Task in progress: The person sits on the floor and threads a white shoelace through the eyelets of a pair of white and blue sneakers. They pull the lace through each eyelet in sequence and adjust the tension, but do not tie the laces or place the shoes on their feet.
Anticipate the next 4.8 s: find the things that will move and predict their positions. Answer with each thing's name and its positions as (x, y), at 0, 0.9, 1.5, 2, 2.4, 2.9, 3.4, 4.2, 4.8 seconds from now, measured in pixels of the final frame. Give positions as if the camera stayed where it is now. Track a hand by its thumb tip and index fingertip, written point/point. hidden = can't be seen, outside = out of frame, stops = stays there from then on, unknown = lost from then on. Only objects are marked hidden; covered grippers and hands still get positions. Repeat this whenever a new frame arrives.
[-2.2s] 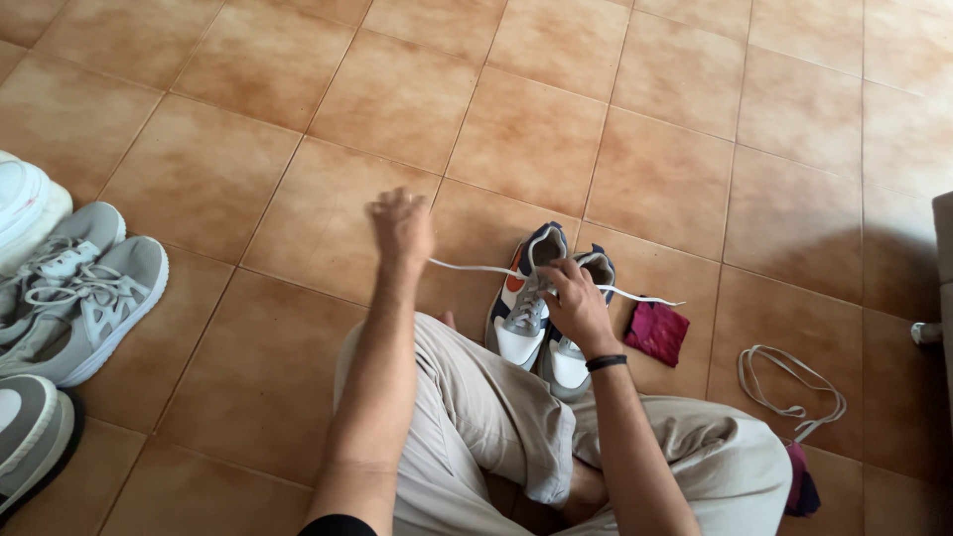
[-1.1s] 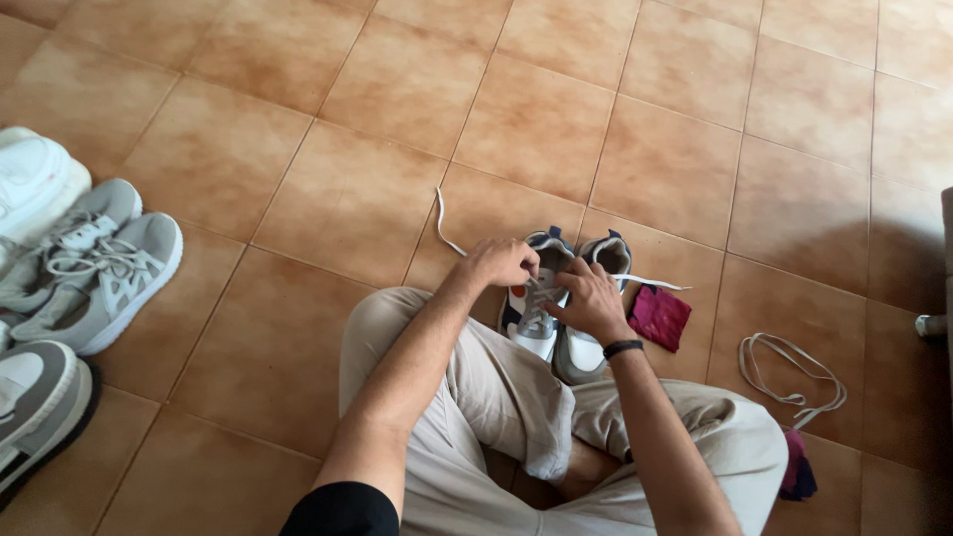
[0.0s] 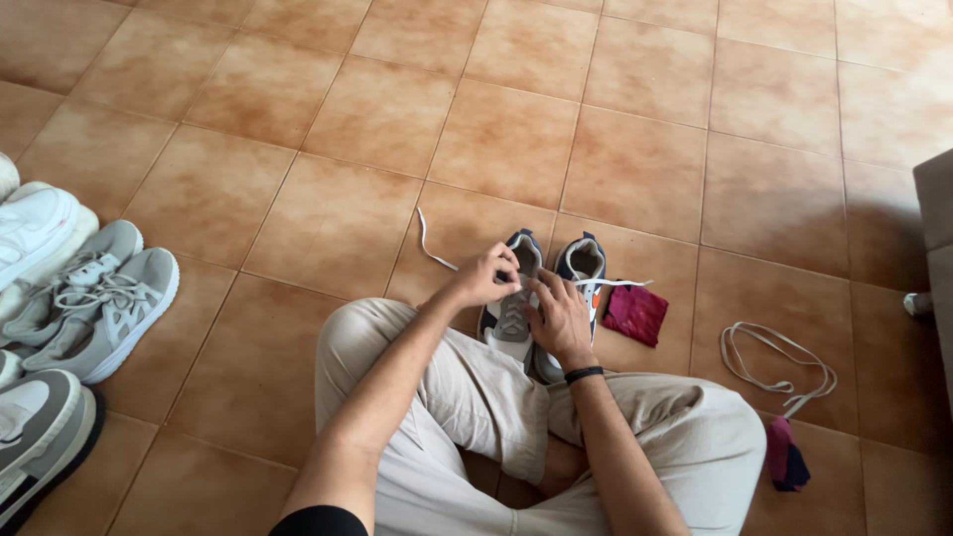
white shoelace: (518, 298) (516, 292) (510, 289) (504, 285) (511, 303) (503, 285) (514, 311) (490, 297) (512, 300)
left hand: (516, 287)/(512, 282) (511, 273)/(502, 273) (490, 278)/(481, 279) (477, 276)/(479, 281) (521, 281)/(498, 279) (479, 269)/(469, 275) (528, 289)/(526, 284) (422, 275)/(419, 269) (497, 279)/(514, 265)

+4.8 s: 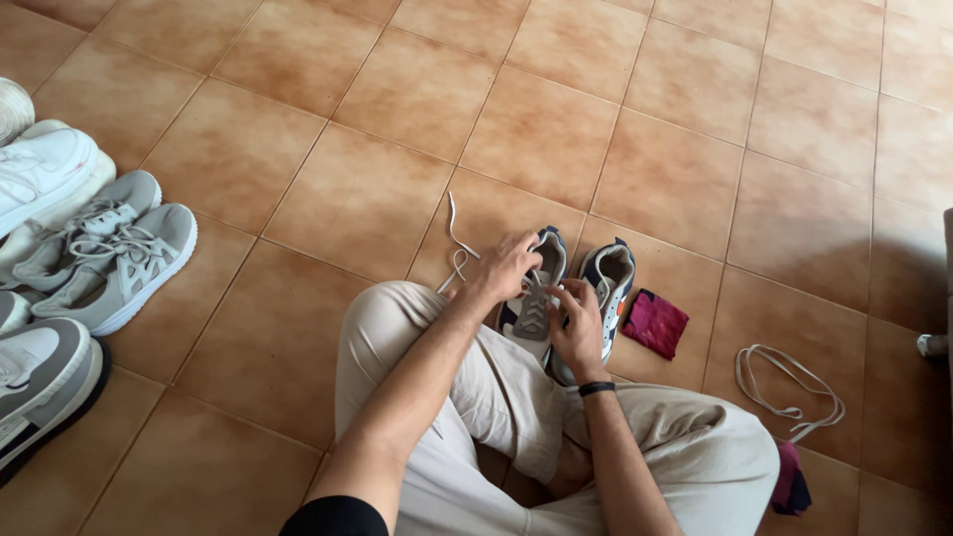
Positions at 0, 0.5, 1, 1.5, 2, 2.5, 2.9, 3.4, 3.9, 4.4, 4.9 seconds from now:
white shoelace: (533, 301) (532, 301) (538, 302) (540, 300) (545, 300) (551, 300) (539, 302) (557, 302) (557, 305) (582, 308) (569, 305)
left hand: (517, 277)/(537, 265) (523, 280)/(538, 277) (532, 281)/(540, 279) (526, 284)/(535, 282) (527, 283)/(535, 281) (524, 283)/(534, 281) (526, 283)/(533, 281) (529, 284)/(535, 283) (528, 282)/(533, 281) (529, 280)/(539, 266) (536, 288)/(536, 279)
right hand: (550, 306)/(548, 289) (544, 295)/(542, 285) (549, 304)/(563, 305) (559, 308)/(562, 315) (581, 308)/(583, 321) (594, 301)/(603, 307) (553, 302)/(566, 308) (644, 311)/(642, 322) (644, 325)/(640, 335) (810, 347)/(783, 352) (685, 321)/(716, 294)

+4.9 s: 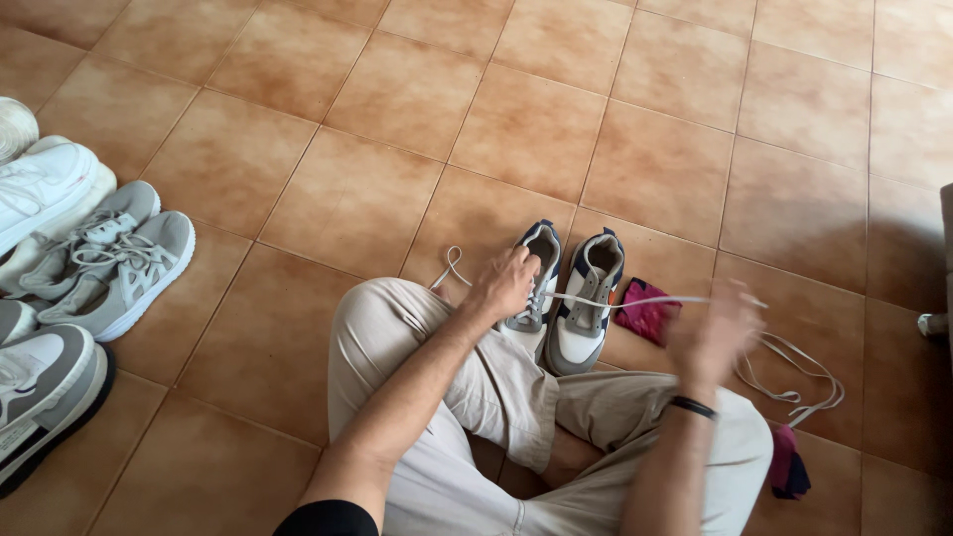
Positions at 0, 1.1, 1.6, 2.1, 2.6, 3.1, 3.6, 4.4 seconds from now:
white shoelace: (566, 298) (548, 303) (539, 302) (540, 298) (544, 296) (543, 299) (540, 300) (534, 301)
left hand: (532, 282)/(532, 273) (540, 297)/(543, 289) (526, 293)/(522, 290) (531, 291)/(530, 288) (539, 294)/(533, 290) (541, 292)/(539, 288) (543, 294)/(534, 287) (536, 274)/(524, 259)
right hand: (681, 311)/(711, 282) (544, 309)/(556, 279) (538, 308)/(557, 282) (538, 310)/(551, 286) stops

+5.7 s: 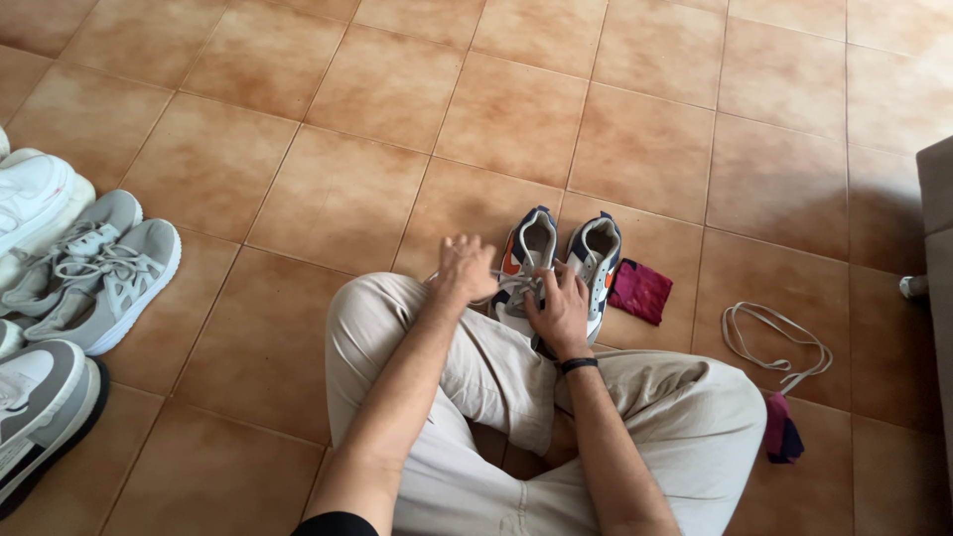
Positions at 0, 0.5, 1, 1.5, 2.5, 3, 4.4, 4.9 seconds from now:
white shoelace: (512, 284) (521, 286) (477, 256) (474, 286) (524, 287) (527, 285) (533, 306) (536, 295)
left hand: (485, 277)/(485, 258) (517, 275)/(512, 275) (397, 199)/(403, 194) (319, 196)/(314, 195) (509, 265)/(522, 263) (509, 265)/(524, 264) (512, 293)/(523, 292) (517, 286)/(521, 284)
right hand: (528, 296)/(537, 272) (529, 296)/(538, 272) (528, 297)/(537, 273) (530, 295)/(535, 265) (539, 293)/(541, 284) (539, 282)/(547, 283) (538, 303)/(543, 305) (538, 288)/(546, 292)

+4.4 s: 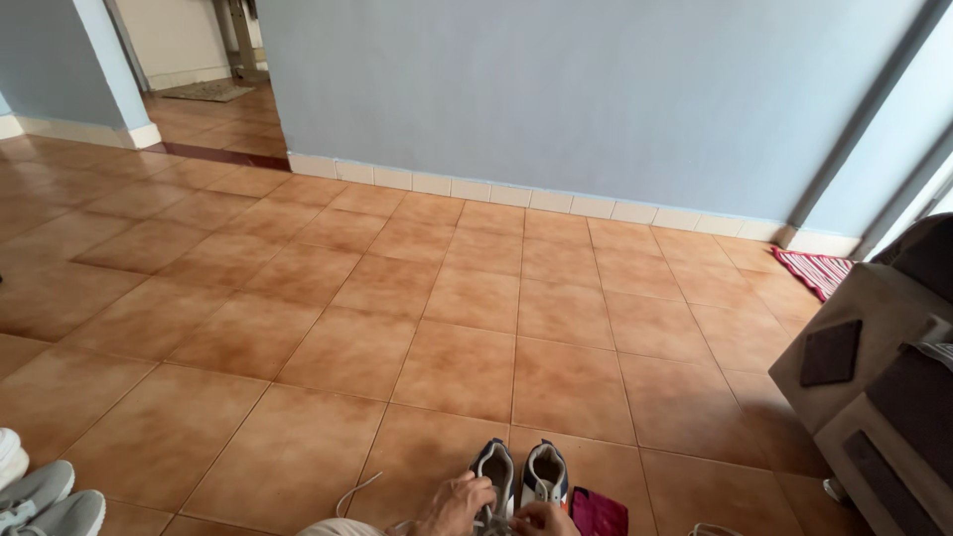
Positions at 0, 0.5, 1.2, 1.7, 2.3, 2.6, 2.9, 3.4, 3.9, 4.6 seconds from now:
white shoelace: (499, 524) (501, 510) (509, 509) (518, 515) (521, 494) (519, 502) (541, 507) (558, 518) (489, 518) (497, 510)
white and blue sneaker: (493, 494) (488, 479) (484, 481) (489, 513) (486, 492) (487, 497) (487, 500) (487, 505) (486, 498) (492, 492)
left hand: (474, 509)/(486, 506) (479, 500)/(483, 496) (476, 501)/(481, 499) (472, 505)/(486, 504) (473, 480)/(486, 481) (472, 485)/(489, 486) (473, 489)/(488, 490) (481, 490)/(492, 481) (476, 502)/(489, 488) (487, 509)/(490, 500)
right hand: (505, 519)/(511, 522) (502, 501)/(511, 505) (525, 497)/(534, 509) (572, 490)/(566, 507) (594, 485)/(589, 497) (593, 499)/(585, 501) (659, 495)/(654, 503) outside (497, 521)/(495, 465) (497, 520)/(500, 485)

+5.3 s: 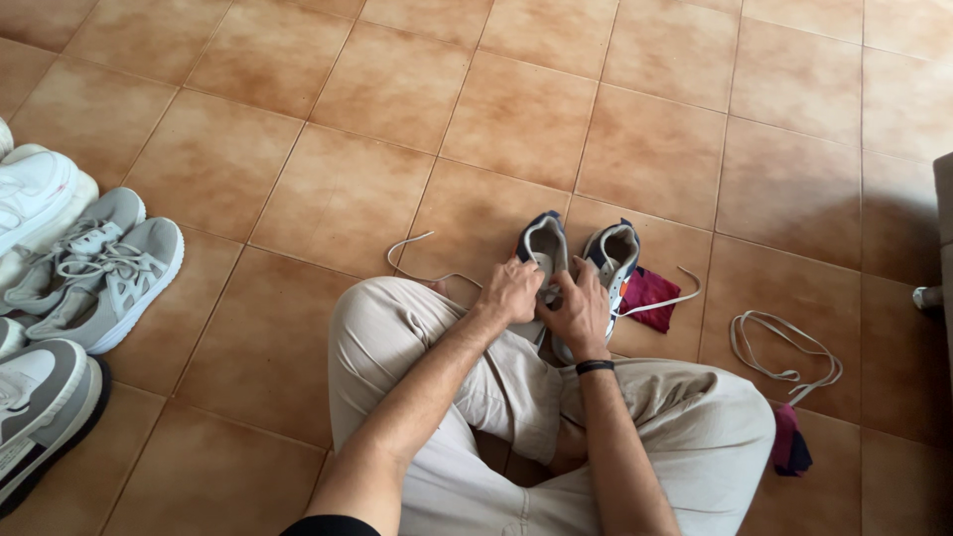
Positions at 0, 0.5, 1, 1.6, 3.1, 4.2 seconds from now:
white shoelace: (542, 296) (536, 291) (532, 291) (531, 292) (518, 294) (531, 294)
left hand: (529, 296)/(534, 284) (536, 295)/(527, 290) (530, 286)/(525, 284) (533, 281)/(521, 278) (507, 278)/(503, 278) (529, 287)/(523, 287)

